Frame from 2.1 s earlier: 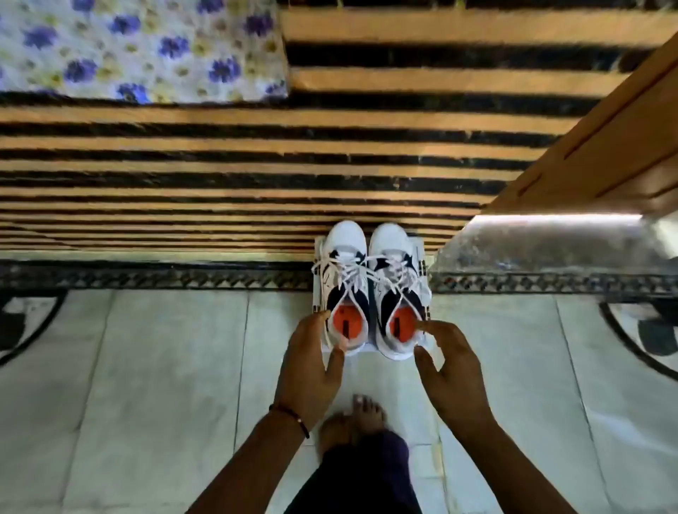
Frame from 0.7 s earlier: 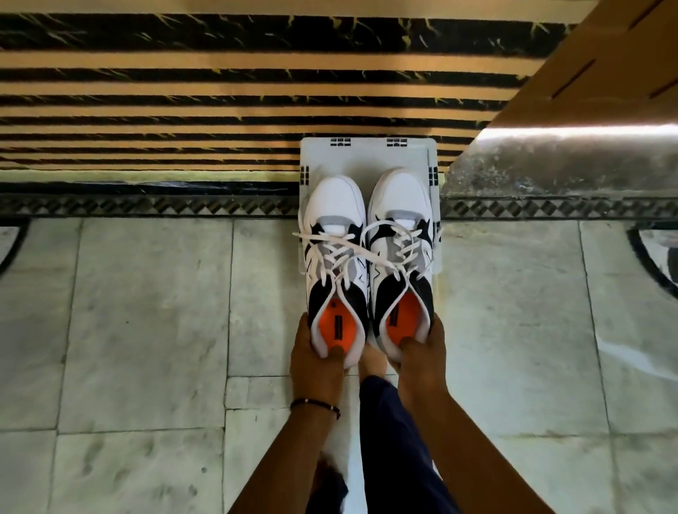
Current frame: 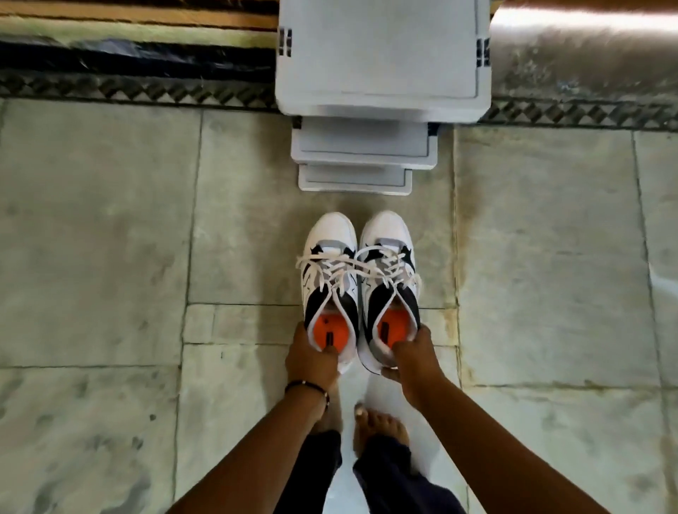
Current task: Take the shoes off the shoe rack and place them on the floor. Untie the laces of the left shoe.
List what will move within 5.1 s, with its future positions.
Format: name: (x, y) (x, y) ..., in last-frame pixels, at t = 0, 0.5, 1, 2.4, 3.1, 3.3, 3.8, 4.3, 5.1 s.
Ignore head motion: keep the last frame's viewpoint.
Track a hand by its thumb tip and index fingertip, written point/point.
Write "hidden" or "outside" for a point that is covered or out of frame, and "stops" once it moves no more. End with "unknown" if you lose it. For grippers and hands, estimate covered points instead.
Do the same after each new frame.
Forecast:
white and black sneaker with orange insole: (388, 288) (379, 276) (378, 290) (374, 297) stops
left hand: (336, 349)/(322, 322) (337, 312)/(320, 290) (340, 288)/(316, 256) (319, 247)/(333, 249) (345, 246)/(359, 234) (333, 240)/(341, 250) (332, 270)/(342, 266) (339, 256)/(335, 269) (287, 218)/(303, 230)
right hand: (396, 345)/(401, 326) (376, 318)/(399, 293) (365, 278)/(366, 254) (335, 271)/(333, 281) (328, 267)/(328, 272) (338, 259)/(336, 260) (338, 252)/(337, 263) (339, 265)/(340, 265) (357, 243)/(368, 255)

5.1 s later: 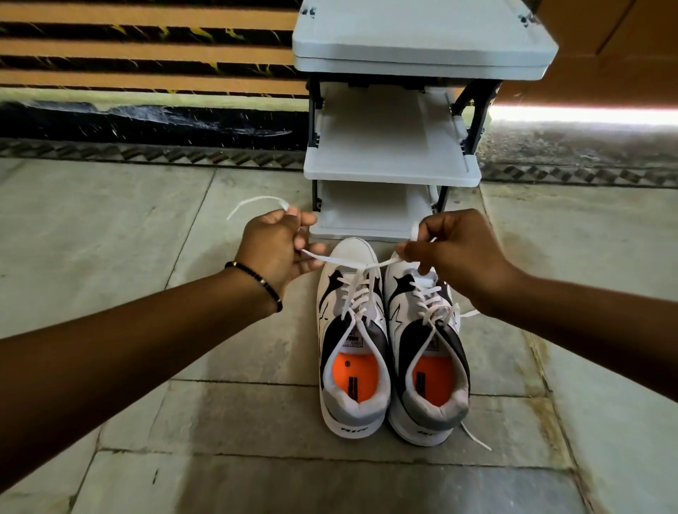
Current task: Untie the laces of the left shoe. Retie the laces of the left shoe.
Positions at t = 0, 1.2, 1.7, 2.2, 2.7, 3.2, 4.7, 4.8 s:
left hand: (293, 205)/(315, 218) (332, 313)/(335, 311) (317, 301)/(322, 301) (330, 296)/(329, 294) (338, 261)/(344, 284) (344, 288)/(362, 281) (356, 289)/(348, 292) (358, 294)/(349, 294)
right hand: (394, 245)/(413, 260) (372, 324)/(373, 324) (383, 321)/(391, 330) (391, 323)/(388, 332) (365, 275)/(366, 291) (358, 282)/(346, 273) (364, 293)/(361, 291) (363, 296)/(356, 294)

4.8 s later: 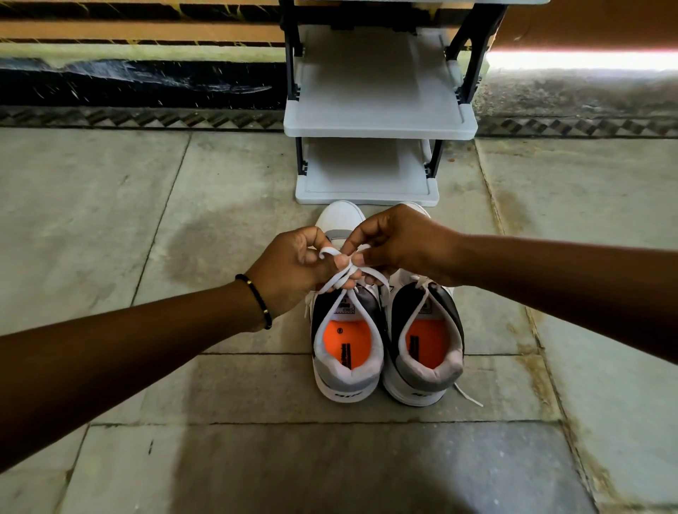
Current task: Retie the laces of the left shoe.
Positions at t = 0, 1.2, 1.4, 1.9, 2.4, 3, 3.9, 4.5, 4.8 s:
left hand: (346, 259)/(336, 258) (352, 278)/(351, 237) (340, 271)/(349, 230) (344, 265)/(351, 240) (344, 252)/(349, 241) (326, 252)/(316, 249) (316, 238)/(321, 249) (391, 323)/(373, 278) (395, 336)/(373, 280)
right hand: (352, 261)/(344, 258) (352, 273)/(346, 268) (347, 281)/(345, 277) (347, 269)/(347, 264) (354, 261)/(351, 265) (373, 287)/(365, 278) (391, 300)/(358, 286) (410, 272)/(391, 248) (430, 295)/(424, 266)

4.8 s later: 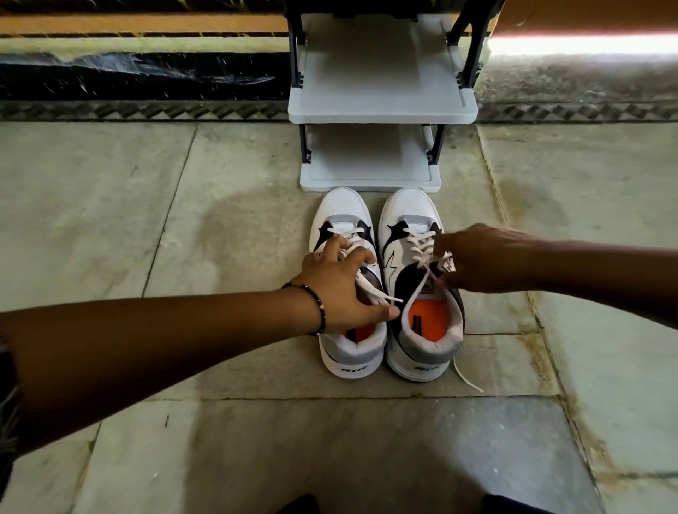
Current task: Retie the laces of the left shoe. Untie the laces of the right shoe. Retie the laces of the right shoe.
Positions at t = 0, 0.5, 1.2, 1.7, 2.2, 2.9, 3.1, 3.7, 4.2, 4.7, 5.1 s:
white and black sneaker with orange insole: (418, 283) (420, 284) (428, 282) (429, 282) (437, 285) (439, 284) (439, 285) (427, 285) stops
left hand: (397, 312)/(376, 261) (377, 313)/(361, 259) (411, 220)/(424, 234) (435, 164)/(437, 182) (444, 214)/(448, 233) (427, 197)/(443, 199) (428, 157)/(440, 163) (336, 160)/(353, 168) (403, 240)/(417, 223) (395, 247)/(404, 256) (382, 254)/(382, 268)
right hand: (431, 274)/(426, 247) (441, 266)/(425, 250) (455, 223)/(451, 207) (416, 225)/(408, 234) (444, 199)/(431, 197) (437, 194)/(427, 190) (448, 170)/(441, 171) (492, 198)/(506, 217) (423, 258)/(452, 266) (458, 252)/(479, 256) (473, 282)/(485, 285)

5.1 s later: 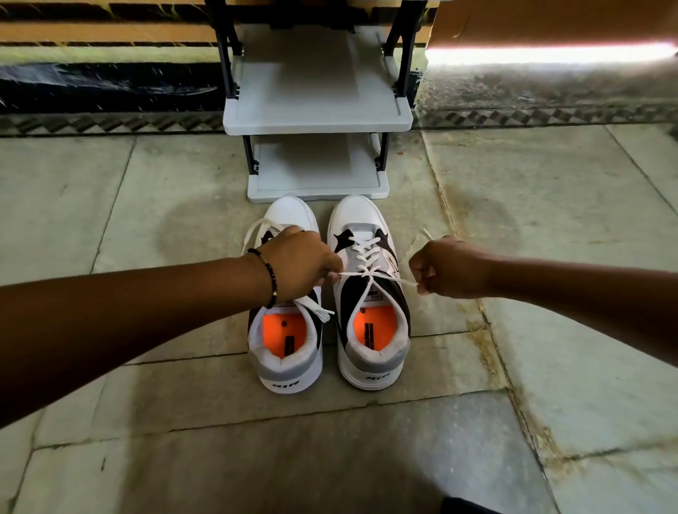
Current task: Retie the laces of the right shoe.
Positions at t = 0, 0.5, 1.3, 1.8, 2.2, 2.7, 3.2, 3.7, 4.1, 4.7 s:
left hand: (328, 263)/(329, 277) (347, 249)/(352, 273) (365, 238)/(387, 237) (353, 224)/(351, 227) (349, 260)/(349, 259) (347, 241)/(349, 257) (366, 239)/(375, 245) (367, 254)/(388, 248) (382, 264)/(368, 238) (373, 243)/(362, 241)
right hand: (418, 285)/(428, 288) (391, 256)/(390, 270) (378, 240)/(356, 224) (384, 243)/(368, 226) (387, 245)/(373, 229) (412, 271)/(405, 260) (387, 268)/(387, 257) (380, 234)/(382, 236) (377, 249)/(371, 251) (374, 249)/(378, 248)

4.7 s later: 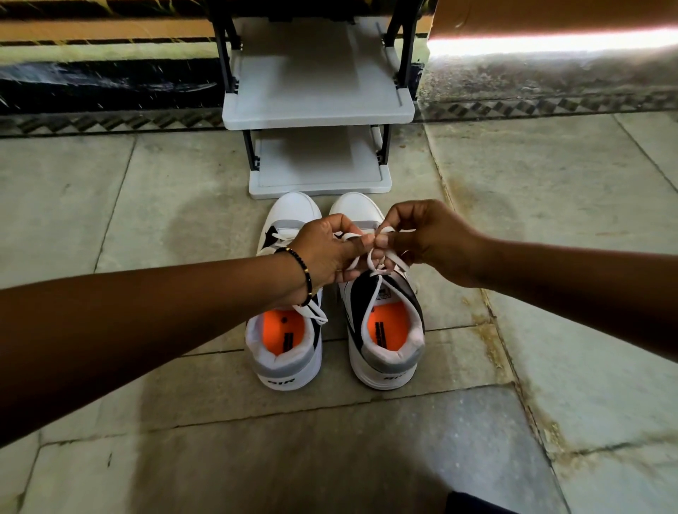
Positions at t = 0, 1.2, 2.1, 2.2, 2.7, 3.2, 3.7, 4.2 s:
left hand: (375, 236)/(364, 235) (375, 245)/(366, 233) (382, 252)/(374, 240) (382, 254)/(374, 237) (383, 264)/(376, 225) (362, 241)/(376, 243) (362, 237)/(372, 239) (323, 250)/(350, 242)
right hand: (376, 243)/(380, 241) (385, 243)/(373, 243) (387, 250)/(378, 249) (386, 249)/(379, 248) (383, 256)/(379, 258) (382, 248)/(393, 248) (389, 239)/(397, 241) (433, 258)/(430, 269)

